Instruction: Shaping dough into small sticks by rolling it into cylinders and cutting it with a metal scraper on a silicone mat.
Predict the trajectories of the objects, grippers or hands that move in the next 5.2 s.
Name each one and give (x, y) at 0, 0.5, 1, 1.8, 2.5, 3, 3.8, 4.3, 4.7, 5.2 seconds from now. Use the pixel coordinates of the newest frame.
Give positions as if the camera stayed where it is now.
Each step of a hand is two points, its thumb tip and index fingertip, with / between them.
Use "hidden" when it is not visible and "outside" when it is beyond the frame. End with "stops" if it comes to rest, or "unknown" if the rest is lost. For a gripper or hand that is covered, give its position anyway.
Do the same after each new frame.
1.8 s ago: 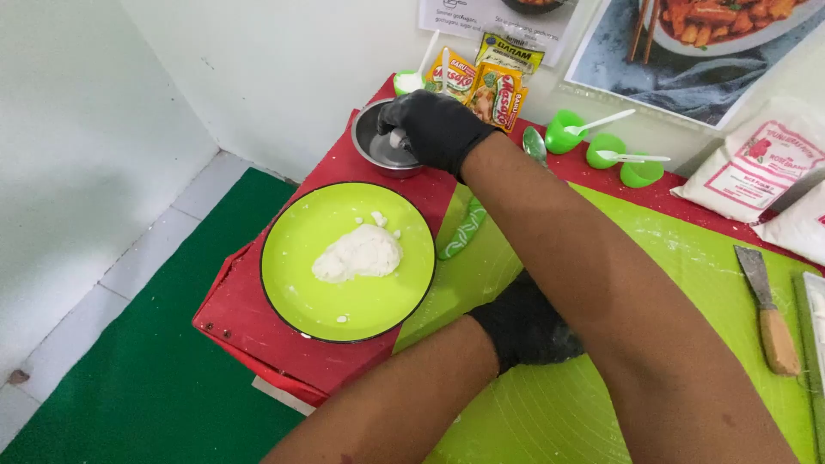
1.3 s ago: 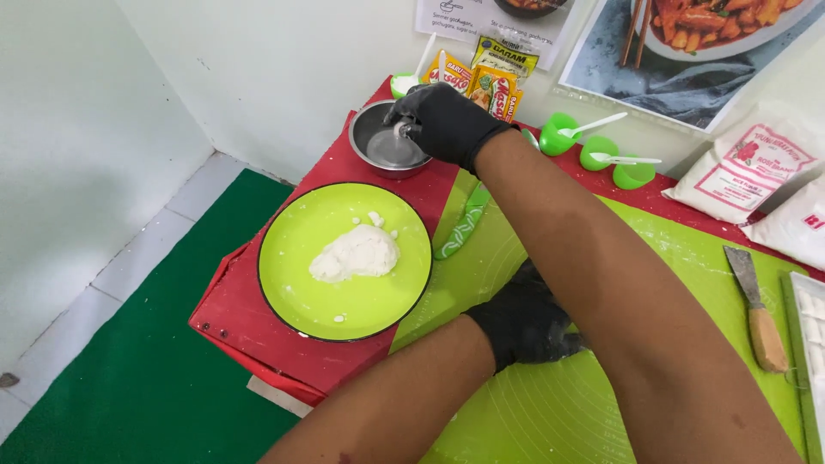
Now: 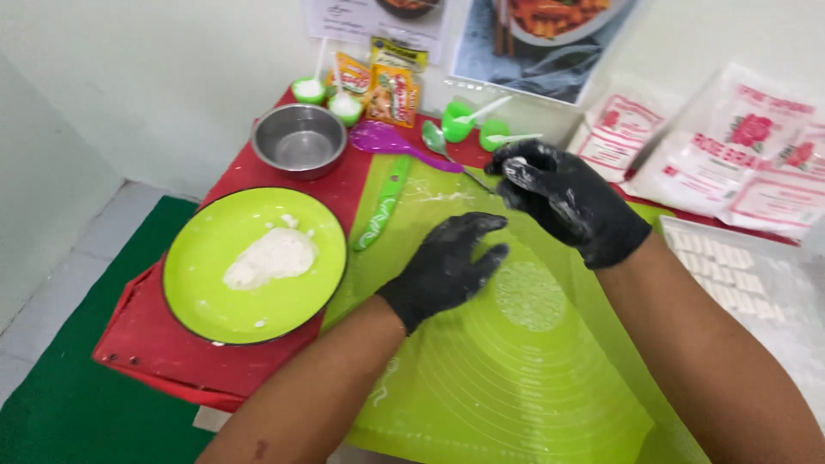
small white dough piece: (517, 164) (558, 241) (454, 240) (465, 260) hidden hidden hidden hidden hidden (475, 262)
left hand: (503, 251)/(505, 222) (489, 224)/(500, 217) (444, 200)/(477, 189) (443, 190)/(492, 181) (462, 195)/(498, 217) (481, 198)/(535, 187) (477, 191)/(523, 179) (504, 208)/(552, 199) (477, 203)/(512, 190) (415, 178)/(437, 143)
right hand: (507, 166)/(497, 156) (535, 258)/(527, 232) (447, 205)/(445, 152) (458, 280)/(461, 242) (469, 255)/(464, 195) (503, 266)/(499, 207) (517, 250)/(495, 191) (554, 258)/(583, 214) (484, 281)/(493, 224) (467, 277)/(460, 234)

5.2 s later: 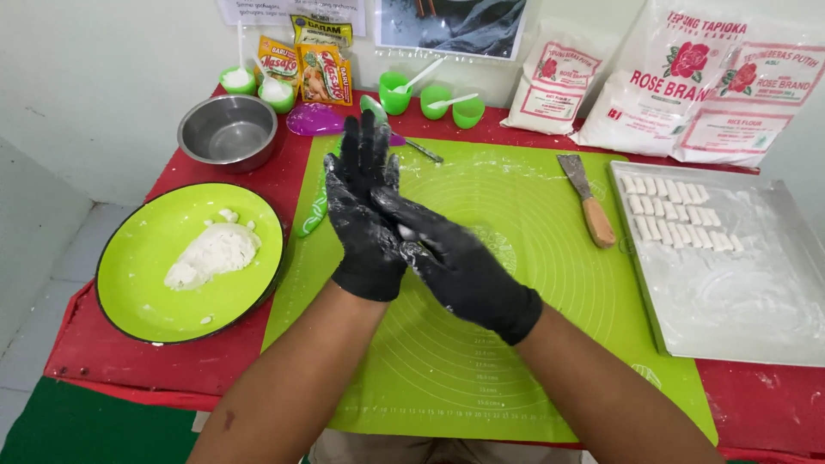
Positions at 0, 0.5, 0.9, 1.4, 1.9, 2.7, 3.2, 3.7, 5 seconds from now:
small white dough piece: (407, 232) (490, 192) (492, 214) (494, 237) hidden hidden hidden hidden hidden
purple plastic rice spoon: (329, 122) (329, 122) (329, 122) (329, 122) (329, 122) (398, 148) (393, 160) stops
left hand: (337, 155)/(357, 116) (367, 138)/(382, 104) (406, 128)/(443, 107) (394, 218)/(403, 167) (329, 434)/(325, 400) unknown
right hand: (394, 248)/(380, 205) (474, 201)/(466, 186) (478, 234)/(462, 218) (485, 247)/(481, 207) (376, 160)/(365, 133) (412, 162)/(406, 146) (320, 141)/(322, 123) (326, 144)/(328, 137) (324, 130)/(327, 125)

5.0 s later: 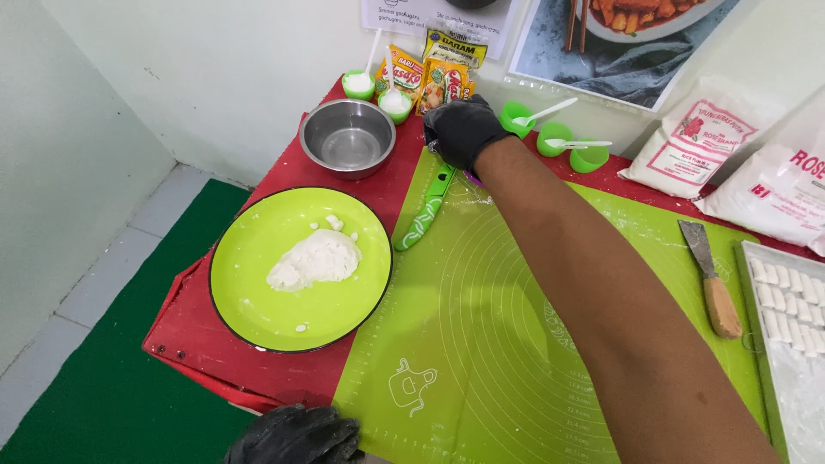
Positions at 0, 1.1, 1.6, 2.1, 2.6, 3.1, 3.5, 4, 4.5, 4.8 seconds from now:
purple plastic rice spoon: (474, 178) (474, 178) (501, 190) (558, 169) (572, 181) (586, 185) (581, 183) (590, 194) (736, 134) (716, 164)
left hand: (369, 434)/(372, 396) (607, 290)/(609, 259) (529, 184)/(542, 166) (531, 188)/(543, 168) (537, 209)/(542, 190) (540, 259)/(545, 215) (541, 259)/(546, 216) (549, 262)/(547, 216) stops
right hand: (430, 141)/(434, 137) (615, 311)/(598, 293) (560, 243)/(562, 208) (623, 214)/(617, 197) (635, 208)/(632, 194) (604, 325)/(581, 303) (616, 213)/(615, 184) (623, 208)/(621, 192) (725, 181)/(734, 149) (744, 198)/(743, 174)

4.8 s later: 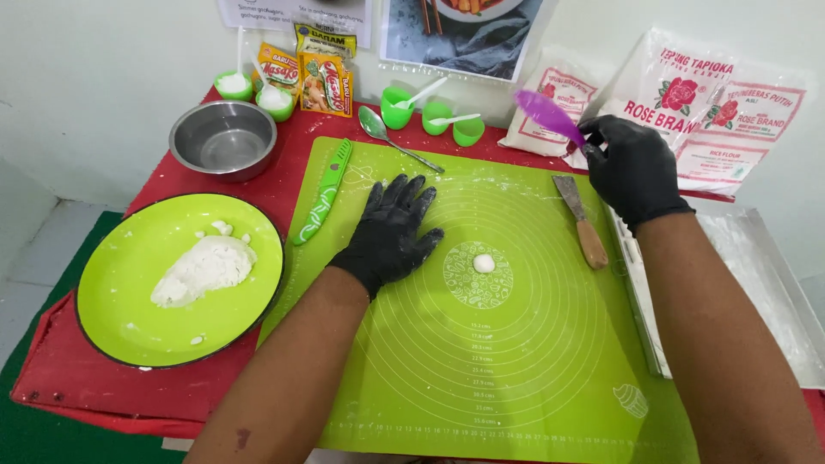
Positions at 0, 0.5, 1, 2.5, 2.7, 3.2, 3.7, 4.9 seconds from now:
small white dough piece: (483, 263) (483, 263) (483, 263) hidden hidden (513, 307) hidden hidden
purple plastic rice spoon: (558, 121) (551, 164) (555, 173) stops
left hand: (440, 236)/(434, 191) (438, 235)/(433, 191) (439, 235)/(435, 192) (418, 216)/(411, 170) (420, 220)/(413, 177) (418, 216)/(412, 174) (406, 211)/(389, 167) (414, 217)/(400, 170)
right hand: (589, 148)/(584, 128) (587, 165)/(585, 156) (560, 171)/(553, 160) (424, 192)/(408, 148) (433, 254)/(417, 206) (540, 373)/(536, 317) (410, 231)/(400, 179) (444, 306)/(435, 243)

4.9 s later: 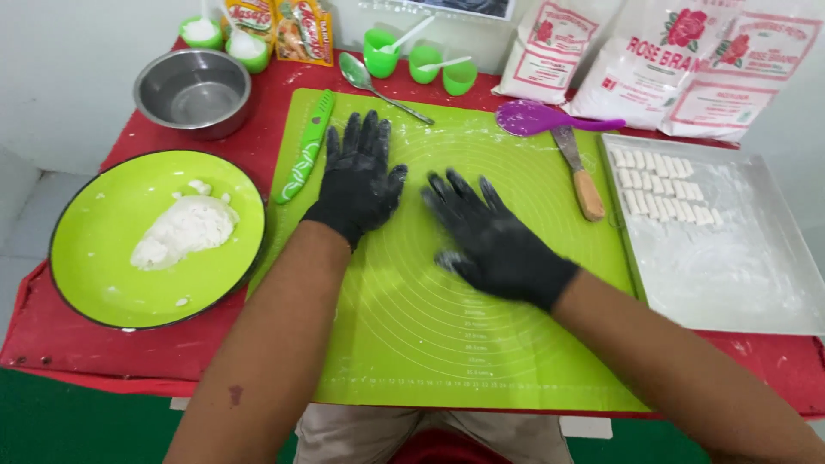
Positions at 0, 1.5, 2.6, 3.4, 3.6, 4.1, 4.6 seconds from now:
left hand: (404, 173)/(388, 123) (402, 170)/(391, 126) (389, 145)/(382, 114) (389, 154)/(382, 117) stops
right hand: (434, 260)/(424, 196) (400, 181)/(387, 125) (458, 303)/(448, 233) (456, 293)/(441, 225) (519, 346)/(501, 279) (403, 211)/(398, 145) (401, 194)/(393, 140)

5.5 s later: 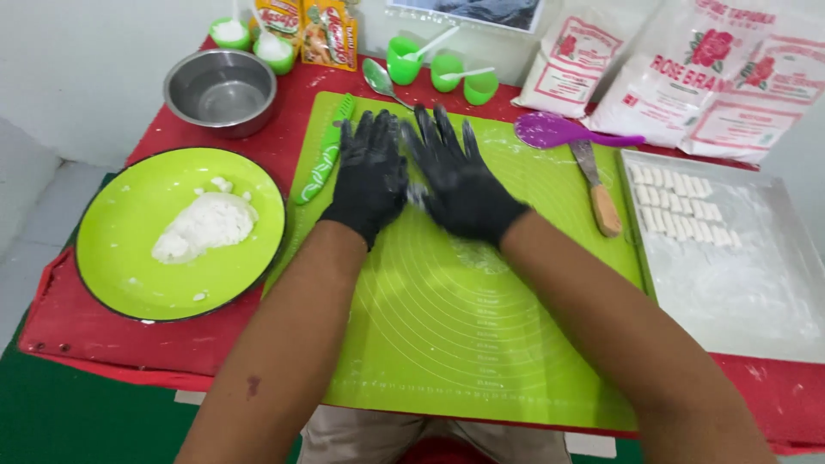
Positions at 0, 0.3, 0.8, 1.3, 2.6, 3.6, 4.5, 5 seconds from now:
small white dough piece: hidden (451, 196) (506, 257) hidden hidden (495, 254) (445, 212) (457, 231)
left hand: (403, 160)/(396, 119) (402, 160)/(394, 119) (404, 159)/(395, 118) (387, 118)/(389, 82) (412, 123)/(424, 80) (395, 120)/(401, 72) (376, 113)/(382, 65) (378, 115)/(383, 67)
right hand: (408, 186)/(402, 128) (389, 137)/(386, 65) (540, 337)/(510, 280) (448, 255)/(433, 191) (477, 297)/(461, 228) (490, 347)/(477, 267) (362, 151)/(349, 107) (461, 277)/(440, 207)

